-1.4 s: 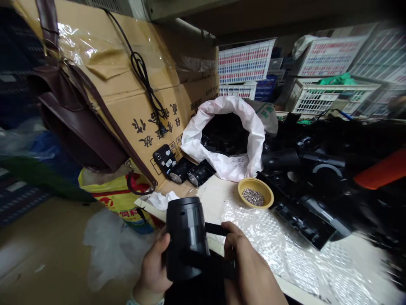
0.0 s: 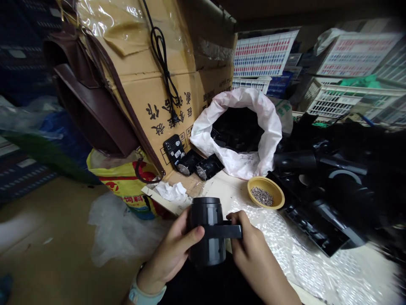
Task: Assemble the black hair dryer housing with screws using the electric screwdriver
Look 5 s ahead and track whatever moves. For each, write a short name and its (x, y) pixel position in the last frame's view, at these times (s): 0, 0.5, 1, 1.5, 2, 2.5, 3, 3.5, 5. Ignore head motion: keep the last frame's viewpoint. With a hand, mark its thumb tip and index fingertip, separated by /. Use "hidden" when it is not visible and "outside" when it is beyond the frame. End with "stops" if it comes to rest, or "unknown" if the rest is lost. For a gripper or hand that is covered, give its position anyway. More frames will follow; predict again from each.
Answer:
black cylindrical housing with cord: (207, 231) (209, 203) (210, 199) stops
black U-shaped bracket: (223, 231) (223, 201) (222, 196) (223, 197) (223, 197) (223, 197) (223, 198) (223, 198) hidden
left hand: (202, 226)/(204, 205) (209, 196)/(204, 185) (214, 200)/(212, 194) (210, 200)/(212, 195) (213, 201)/(213, 195) (213, 202)/(213, 195) (214, 204)/(211, 190) (216, 205)/(212, 195) (213, 205)/(211, 202)
right hand: (233, 234)/(229, 231) (232, 205)/(229, 203) (260, 187)/(253, 187) (259, 193)/(254, 193) (262, 187)/(261, 190) (258, 186)/(260, 188) (243, 184)/(236, 183) (213, 202)/(213, 203) (213, 205)/(225, 197)

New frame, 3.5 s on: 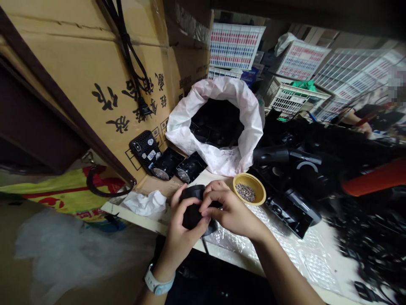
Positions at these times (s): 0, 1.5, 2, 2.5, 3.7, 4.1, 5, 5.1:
black cylindrical housing with cord: (197, 209) (196, 209) (198, 206) (199, 210) (197, 210) (198, 207) (192, 203) (193, 204)
black U-shaped bracket: (213, 205) hidden (212, 202) (215, 205) hidden hidden (181, 201) (180, 202)
orange electric screwdriver: (379, 179) (379, 179) (379, 179) (356, 202) hidden (280, 148) outside outside
left hand: (205, 214)/(200, 204) (202, 215)/(199, 212) (205, 213)/(201, 210) (202, 215)/(201, 214) (205, 214)/(204, 204) (207, 215)/(206, 204) (176, 203)/(164, 187) (176, 203)/(166, 187)
right hand: (202, 212)/(202, 215) (202, 216)/(215, 204) (337, 165)/outside (312, 196)/(332, 183) unknown

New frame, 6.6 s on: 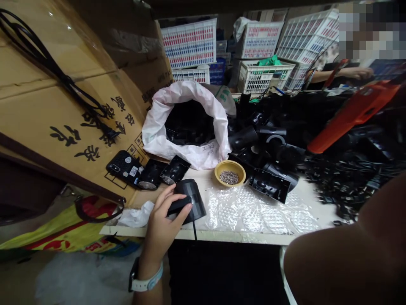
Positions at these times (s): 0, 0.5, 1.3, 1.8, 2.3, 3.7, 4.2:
orange electric screwdriver: (353, 116) (353, 116) (353, 116) (353, 116) (353, 116) (341, 116) (249, 147)

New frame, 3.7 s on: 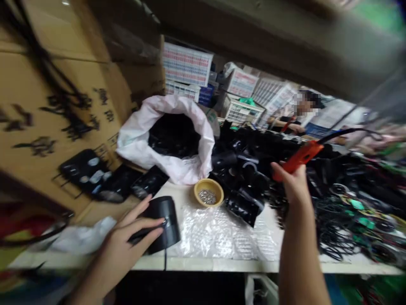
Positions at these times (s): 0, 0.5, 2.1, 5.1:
black cylindrical housing with cord: (160, 224) (160, 228) (155, 230) hidden
orange electric screwdriver: (298, 160) (265, 174) (239, 182) (262, 148)
left hand: (157, 232)/(159, 224) (158, 234)/(161, 227) (156, 236)/(150, 214) outside
right hand: (272, 164)/(288, 159) (218, 183)/(228, 176) (157, 202)/(173, 196) outside

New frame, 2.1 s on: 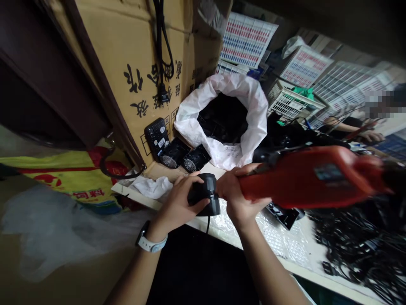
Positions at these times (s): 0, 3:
orange electric screwdriver: (301, 178) (326, 149)
left hand: (206, 199)/(202, 181) (292, 303)/outside
right hand: (227, 172)/(238, 171) outside

